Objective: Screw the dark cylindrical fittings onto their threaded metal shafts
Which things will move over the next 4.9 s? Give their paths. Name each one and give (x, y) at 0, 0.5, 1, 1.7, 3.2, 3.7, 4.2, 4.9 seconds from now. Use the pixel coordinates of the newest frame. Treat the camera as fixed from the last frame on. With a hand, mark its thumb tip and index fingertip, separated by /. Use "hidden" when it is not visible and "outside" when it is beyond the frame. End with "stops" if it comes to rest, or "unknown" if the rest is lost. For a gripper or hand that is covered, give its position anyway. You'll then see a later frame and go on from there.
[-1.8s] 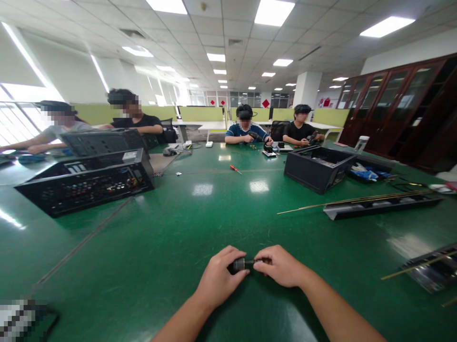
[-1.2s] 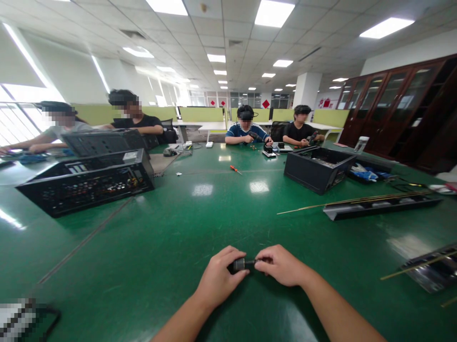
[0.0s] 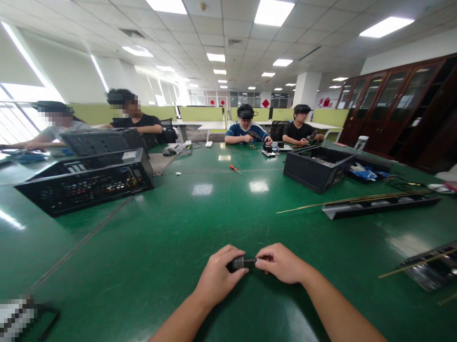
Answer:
threaded metal shaft with silver collar: (239, 262) (239, 262) (239, 262) (239, 262) (145, 261) (133, 278) (111, 307) (111, 307)
dark cylindrical fitting: (258, 260) (259, 260) (260, 260) (262, 259) (272, 254) (268, 254) (260, 272) hidden
left hand: (244, 270)/(248, 257) (245, 269)/(248, 255) (244, 268)/(247, 255) (245, 269)/(247, 255) (161, 260)/(157, 252) unknown
right hand: (257, 265)/(258, 272) (258, 263)/(259, 270) (259, 263)/(261, 270) (261, 264)/(262, 270) (269, 259)/(271, 264) (268, 259)/(267, 262) (265, 276)/(258, 282) (257, 270)/(249, 266)

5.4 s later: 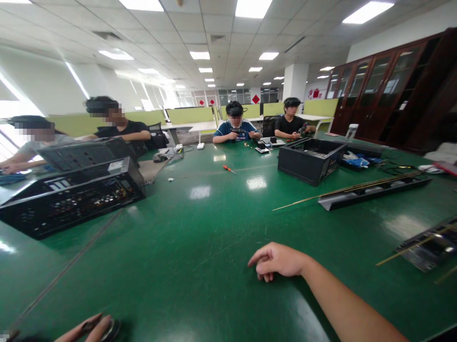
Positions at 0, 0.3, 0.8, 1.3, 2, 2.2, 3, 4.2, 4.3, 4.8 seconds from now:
threaded metal shaft with silver collar: (167, 303) (196, 289) (232, 271) (238, 276) stops
right hand: (256, 274)/(248, 269) (256, 274)/(247, 269) (255, 288)/(245, 260) (250, 279)/(246, 274) (249, 277)/(247, 275) stops

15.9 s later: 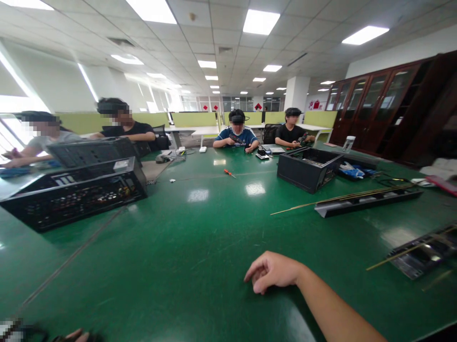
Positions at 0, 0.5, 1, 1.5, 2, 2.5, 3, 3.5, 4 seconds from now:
threaded metal shaft with silver collar: (154, 301) (199, 281) (231, 267) (233, 270) stops
right hand: (255, 296)/(244, 284) (254, 300)/(241, 280) (245, 283)/(241, 256) (244, 271)/(242, 269) (244, 275)/(241, 270) (242, 272)/(242, 275) stops

